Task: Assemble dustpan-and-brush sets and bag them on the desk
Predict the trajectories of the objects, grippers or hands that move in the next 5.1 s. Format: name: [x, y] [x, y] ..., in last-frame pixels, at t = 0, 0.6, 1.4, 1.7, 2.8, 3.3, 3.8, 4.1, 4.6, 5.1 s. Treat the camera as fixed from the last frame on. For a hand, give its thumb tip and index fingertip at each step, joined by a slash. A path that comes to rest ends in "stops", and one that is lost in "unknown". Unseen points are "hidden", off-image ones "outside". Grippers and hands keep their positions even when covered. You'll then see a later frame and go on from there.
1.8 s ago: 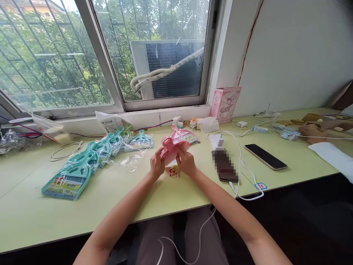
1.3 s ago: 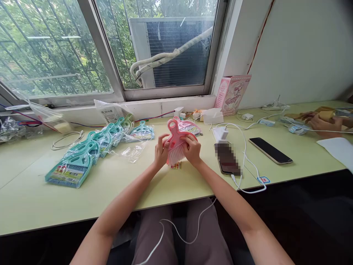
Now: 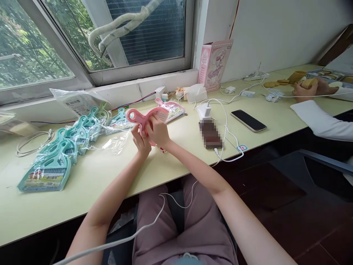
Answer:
pink dustpan: [148, 122] [139, 124] [125, 120] [120, 119] [154, 142] [146, 135] [147, 133] [148, 132] [151, 129] [153, 129]
pink hand brush: [148, 119] [143, 121] [149, 125] [163, 116] [172, 130] [173, 131] [174, 115] [148, 129] [150, 127] [152, 126]
right hand: [148, 121]/[147, 124] [143, 127]/[146, 125] [145, 117]/[150, 120] [168, 108]/[164, 114] [175, 121]/[172, 119] [176, 123]/[177, 123] [178, 107]/[176, 107] [152, 119]/[152, 117] [157, 116]/[158, 114] [156, 118]/[160, 120]

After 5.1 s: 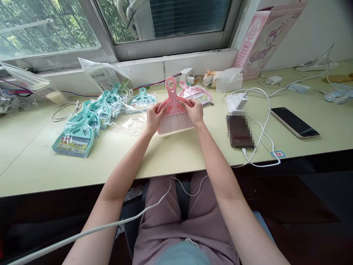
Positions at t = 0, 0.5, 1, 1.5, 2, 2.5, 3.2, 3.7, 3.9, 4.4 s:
pink dustpan: [174, 113] [174, 115] [174, 116] [176, 108] [142, 97] [146, 100] [143, 94] [142, 97] [142, 98] [153, 100]
pink hand brush: [174, 110] [174, 113] [174, 112] [177, 105] [141, 95] [146, 98] [142, 93] [141, 96] [141, 97] [151, 98]
colorful label card: [192, 143] [192, 143] [192, 143] [192, 143] [192, 143] [162, 121] [158, 127] [151, 131] [168, 101] [180, 106]
left hand: [169, 106]/[168, 106] [168, 107]/[168, 109] [169, 106]/[169, 110] [167, 104]/[169, 104] [134, 99]/[129, 100] [144, 102]/[131, 98] [140, 102]/[127, 95] unknown
right hand: [180, 100]/[183, 104] [179, 103]/[183, 106] [181, 101]/[186, 107] [189, 95]/[185, 98] [160, 129]/[159, 122] [171, 120]/[169, 117] [176, 125]/[166, 118] [166, 123]/[163, 123] [175, 105]/[172, 107] [173, 108]/[176, 109]

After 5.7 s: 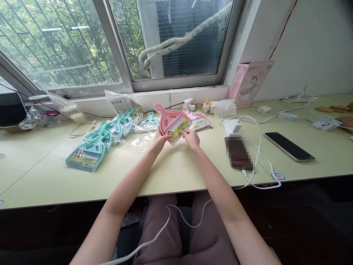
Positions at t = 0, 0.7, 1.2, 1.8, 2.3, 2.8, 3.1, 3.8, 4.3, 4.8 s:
pink dustpan: [173, 123] [173, 125] [177, 124] [181, 122] [186, 117] [184, 121] [183, 121] [176, 134] [174, 134] [180, 128]
pink hand brush: [172, 121] [172, 123] [175, 122] [180, 120] [185, 114] [183, 118] [181, 119] [174, 133] [172, 133] [178, 127]
colorful label card: [178, 130] [178, 132] [181, 134] [187, 129] [191, 126] [189, 129] [189, 128] [183, 138] [181, 137] [185, 132]
clear plastic bag: [141, 142] [141, 142] [141, 142] [141, 138] [162, 135] [162, 130] [153, 129] [154, 126] [153, 123] [156, 124]
left hand: [172, 136]/[166, 121] [174, 137]/[170, 124] [174, 138]/[168, 120] [157, 138]/[157, 133] [175, 148]/[176, 150] [167, 136]/[170, 130] [163, 136]/[163, 132] [151, 134]/[153, 131] [147, 129]/[147, 130] [154, 126]/[155, 126]
right hand: [180, 131]/[183, 137] [182, 132]/[182, 129] [181, 131]/[183, 129] [186, 128]/[188, 124] [191, 127]/[192, 122] [189, 128]/[190, 123] [189, 127]/[190, 124] [185, 135]/[185, 132] [183, 135]/[183, 131] [186, 133]/[187, 129]

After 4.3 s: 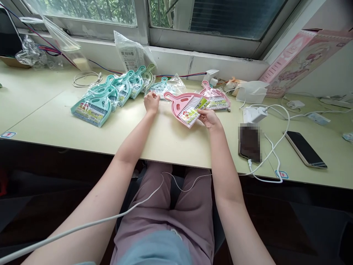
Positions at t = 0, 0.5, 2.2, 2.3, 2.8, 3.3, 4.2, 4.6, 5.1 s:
pink dustpan: [187, 107] [195, 103] [195, 93] [190, 97] [172, 110] [181, 96] [195, 95] [204, 96] [188, 101]
pink hand brush: [185, 106] [193, 101] [194, 90] [188, 94] [169, 107] [180, 92] [194, 92] [204, 92] [187, 96]
colorful label card: [194, 113] [200, 108] [200, 105] [195, 106] [179, 117] [187, 107] [197, 107] [205, 107] [195, 110]
clear plastic bag: [168, 88] [173, 89] [169, 55] [158, 67] [160, 79] [179, 71] [201, 75] [211, 83] [193, 95]
left hand: [158, 96]/[158, 96] [167, 94]/[168, 93] [153, 80]/[150, 73] [156, 80]/[164, 80] [169, 88]/[179, 91] [176, 89]/[190, 95] [191, 105]/[187, 93] [196, 110]/[194, 109] [189, 105]/[185, 98]
right hand: [197, 111]/[198, 107] [200, 109]/[203, 106] [200, 104]/[202, 101] [195, 105]/[198, 103] [180, 113]/[181, 111] [188, 105]/[191, 104] [204, 102]/[205, 99] [213, 101]/[214, 98] [200, 100]/[201, 99]

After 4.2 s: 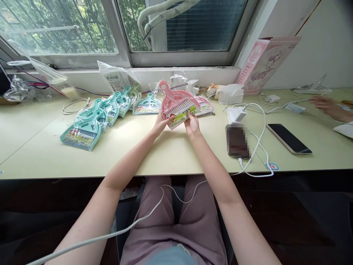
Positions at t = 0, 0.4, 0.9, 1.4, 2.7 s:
pink dustpan: [178, 107] [187, 106] [173, 112] [169, 118] [172, 116]
pink hand brush: [177, 104] [186, 103] [171, 108] [169, 114] [171, 112]
colorful label card: [182, 116] [190, 115] [181, 120] [177, 122] [179, 123]
clear plastic bag: [178, 90] [187, 96] [174, 108] [170, 115] [172, 115]
left hand: [176, 116]/[171, 106] [181, 120]/[180, 119] [174, 116]/[170, 110] [170, 115]/[169, 111] [178, 116]/[176, 110]
right hand: [188, 111]/[188, 109] [196, 109]/[196, 107] [183, 110]/[184, 109] [177, 113]/[178, 111] [180, 111]/[181, 112]

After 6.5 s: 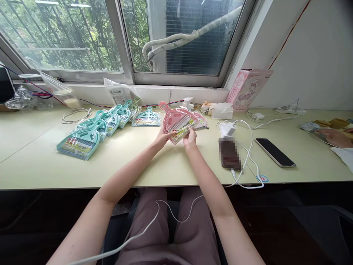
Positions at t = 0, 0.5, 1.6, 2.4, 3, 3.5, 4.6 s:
pink dustpan: [178, 122] [178, 123] [177, 122] [178, 123] [175, 122] [159, 117] [171, 121]
pink hand brush: [176, 120] [176, 121] [175, 120] [176, 121] [174, 120] [157, 116] [169, 119]
colorful label card: [183, 132] [183, 131] [182, 132] [183, 133] [180, 131] [162, 124] [174, 129]
clear plastic bag: [179, 124] [179, 125] [178, 124] [179, 125] [177, 125] [159, 121] [172, 125]
left hand: [177, 132]/[173, 118] [179, 134]/[176, 121] [176, 135]/[175, 123] [178, 136]/[176, 125] [173, 135]/[172, 125] [153, 128]/[154, 119] [163, 134]/[164, 126]
right hand: [189, 124]/[188, 124] [191, 125]/[190, 123] [190, 126]/[188, 124] [190, 126]/[189, 125] [189, 125]/[187, 123] [189, 126]/[192, 117] [188, 120]/[186, 121]

